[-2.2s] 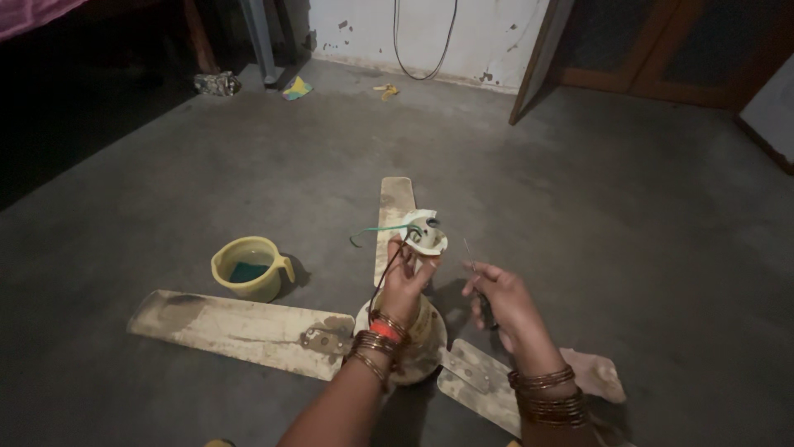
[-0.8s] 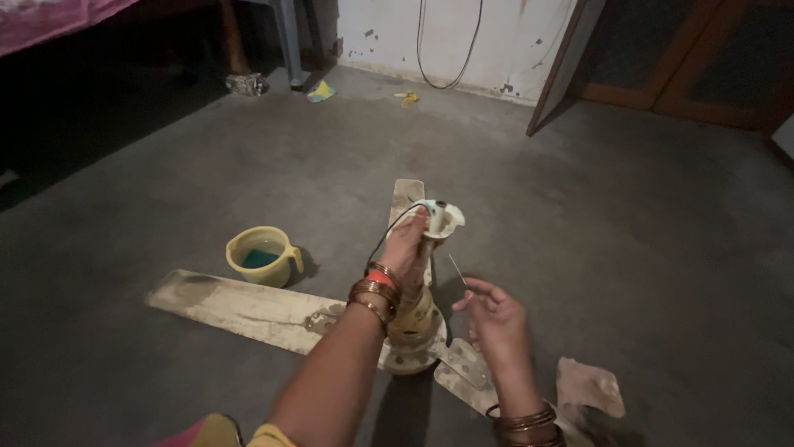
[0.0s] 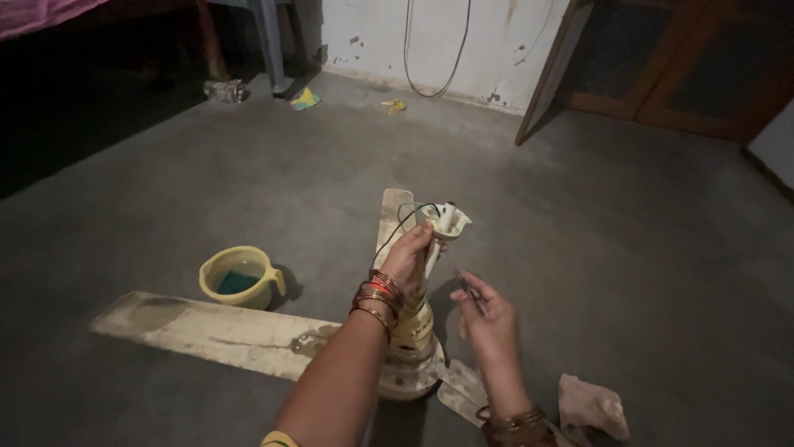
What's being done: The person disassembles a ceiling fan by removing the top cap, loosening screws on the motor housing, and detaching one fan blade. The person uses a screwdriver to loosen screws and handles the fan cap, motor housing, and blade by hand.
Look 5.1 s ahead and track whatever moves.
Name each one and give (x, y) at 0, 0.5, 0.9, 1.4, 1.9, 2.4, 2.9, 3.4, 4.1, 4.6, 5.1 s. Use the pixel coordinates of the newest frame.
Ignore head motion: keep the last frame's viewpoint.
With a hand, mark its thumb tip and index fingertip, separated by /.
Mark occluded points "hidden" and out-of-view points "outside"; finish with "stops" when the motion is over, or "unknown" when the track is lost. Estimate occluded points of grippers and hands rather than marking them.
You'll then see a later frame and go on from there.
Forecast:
screwdriver: (469, 291) (467, 269) (464, 267) (460, 265) (466, 265) (467, 263) (469, 263) (471, 264) (465, 266) stops
right hand: (463, 294)/(463, 274) (459, 270)/(460, 252) (458, 271)/(460, 255) (456, 269)/(457, 254) (462, 269)/(464, 254) (464, 268)/(465, 254) (474, 275)/(465, 253) (465, 266)/(468, 257) (460, 267)/(464, 262) (458, 267)/(461, 273) (461, 268)/(464, 264)

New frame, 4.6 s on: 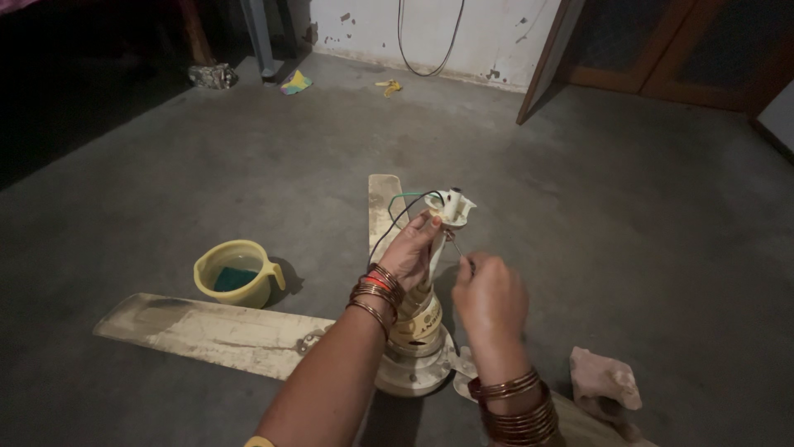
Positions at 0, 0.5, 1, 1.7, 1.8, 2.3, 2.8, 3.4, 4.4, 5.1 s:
ceiling fan: (414, 360) (415, 360) (416, 360) (415, 359) (416, 358) (414, 359) (416, 360) (414, 361) (425, 400) (423, 389)
screwdriver: (469, 262) (470, 263) (471, 263) (474, 274) (471, 275) (468, 268) (489, 256) (488, 251) (485, 279) (450, 330)
left hand: (437, 219)/(447, 209) (436, 218)/(447, 209) (436, 220)/(446, 209) (436, 220)/(446, 209) (436, 221)/(446, 210) (435, 221)/(447, 213) (430, 223)/(447, 219) (447, 246)/(451, 229) (426, 250)/(438, 246) (427, 354)/(378, 294)
right hand: (462, 263)/(466, 269) (466, 264)/(469, 260) (464, 265)/(467, 260) (472, 257)/(447, 252) (468, 260)/(446, 255) (459, 270)/(460, 261) (482, 257)/(475, 253) (468, 244)/(468, 236) (464, 274)/(465, 257) (429, 323)/(443, 322)

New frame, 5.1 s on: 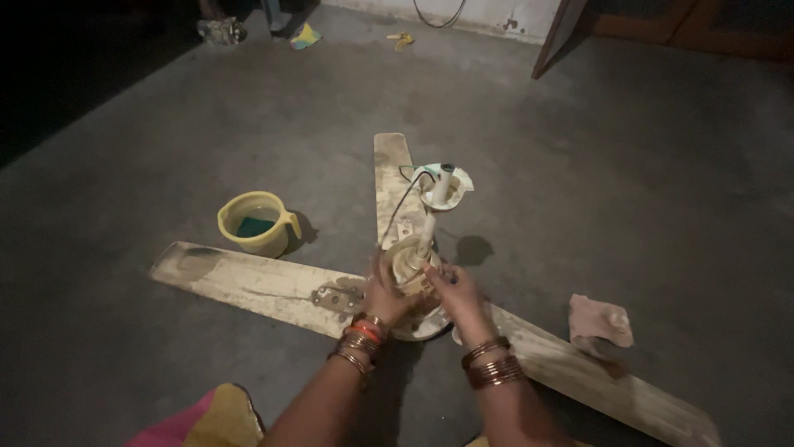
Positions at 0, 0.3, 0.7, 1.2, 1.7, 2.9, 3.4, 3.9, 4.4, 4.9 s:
screwdriver: (447, 276) (447, 272) (463, 265) (491, 203) (426, 222) (484, 305) (485, 310) (458, 311) (456, 300) (449, 304)
yellow fan cap shell: (413, 267) (414, 265) (427, 234) (438, 172) (371, 176) (337, 300) (311, 325) (374, 391) outside hidden
translucent plastic ring: (411, 255) (415, 255) (430, 225) (427, 153) (355, 167) (313, 272) (279, 294) (364, 294) (386, 331) (390, 367)
left hand: (425, 296)/(382, 244) (423, 292)/(389, 248) (434, 263)/(397, 214) (434, 209)/(400, 168) (332, 190)/(349, 173) (309, 297)/(328, 281) (293, 309)/(313, 296) (354, 308)/(357, 269) (386, 369)/(376, 302) (380, 382)/(390, 323)
right hand: (427, 268)/(441, 269) (426, 264)/(437, 267) (448, 239)/(448, 244) (468, 195)/(474, 179) (410, 222)/(404, 186) (476, 291)/(468, 274) (476, 302)/(466, 289) (461, 293)/(436, 291) (444, 307)/(437, 299) (424, 315)/(412, 320)

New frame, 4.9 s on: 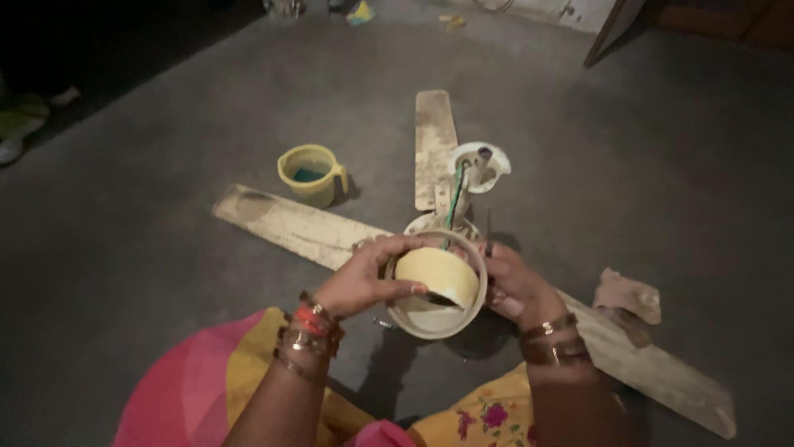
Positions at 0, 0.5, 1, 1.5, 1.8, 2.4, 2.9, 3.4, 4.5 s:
screwdriver: (489, 246) (479, 251) (478, 246) (486, 243) (521, 232) (617, 256) (599, 249) (504, 253) (497, 258)
yellow fan cap shell: (437, 281) (425, 284) (431, 286) (429, 281) (455, 302) (599, 240) (676, 206) stops
translucent plastic ring: (435, 284) (436, 287) (442, 293) (426, 293) (439, 313) (545, 237) (571, 247) stops
left hand: (426, 294)/(437, 250) (424, 298)/(437, 251) (426, 305)/(440, 257) (425, 297)/(430, 269) (429, 301)/(431, 291) (542, 243)/(557, 243) (546, 275)/(552, 282) (421, 243)/(417, 232) (461, 271)/(438, 245)
right hand: (465, 252)/(453, 257) (454, 254)/(437, 245) (447, 257)/(435, 246) (466, 245)/(465, 250) (505, 226)/(501, 226) (628, 230)/(620, 221) (611, 226)/(596, 214) (497, 244)/(490, 240) (501, 235)/(489, 224)

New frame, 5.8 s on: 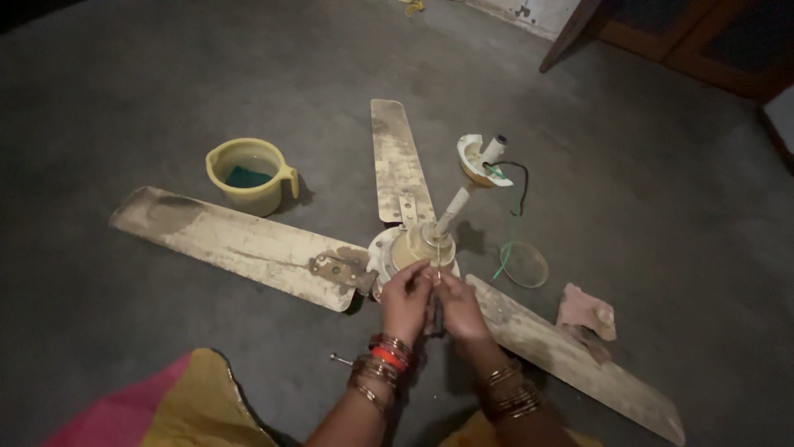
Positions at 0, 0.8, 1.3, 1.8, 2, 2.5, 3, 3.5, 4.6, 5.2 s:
ceiling fan: (418, 252) (425, 255) (426, 256) (422, 260) (422, 260) (422, 260) (424, 268) stops
screwdriver: (438, 288) (429, 300) (430, 304) (431, 292) (436, 281) (410, 274) (421, 272) (421, 272) (422, 262) (418, 259)
left hand: (425, 277)/(424, 262) (427, 261)/(427, 245) (427, 260)/(425, 247) (424, 264)/(423, 248) (433, 298)/(422, 269) (404, 297)/(408, 267) (411, 293)/(418, 266) (410, 295)/(416, 266) (401, 285)/(417, 256) (409, 287)/(416, 260)
right hand: (434, 280)/(420, 280) (431, 287)/(413, 280) (432, 286)/(413, 284) (435, 284)/(417, 290) (435, 281)/(421, 275) (441, 272)/(436, 270) (448, 264)/(448, 237) (448, 263)/(448, 236) (441, 234)/(440, 221) (439, 231)/(437, 221)

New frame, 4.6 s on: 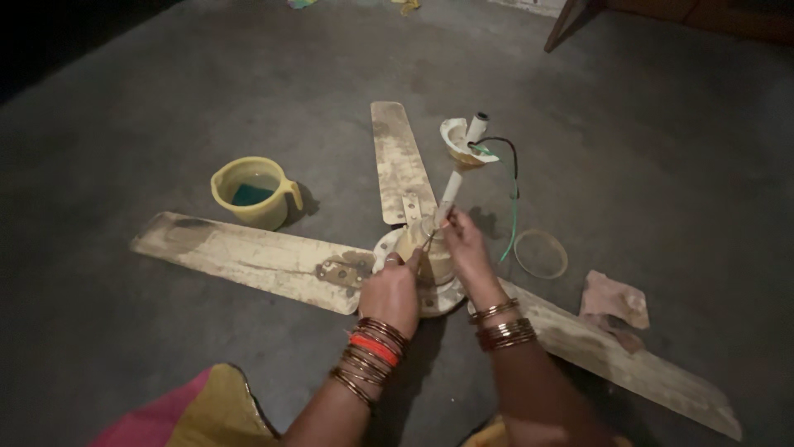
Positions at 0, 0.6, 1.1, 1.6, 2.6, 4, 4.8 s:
left hand: (403, 279)/(417, 248) (412, 280)/(417, 252) (401, 267)/(413, 248) (397, 276)/(412, 243) (407, 264)/(412, 247) (403, 258)/(398, 259) (408, 251)/(403, 253)

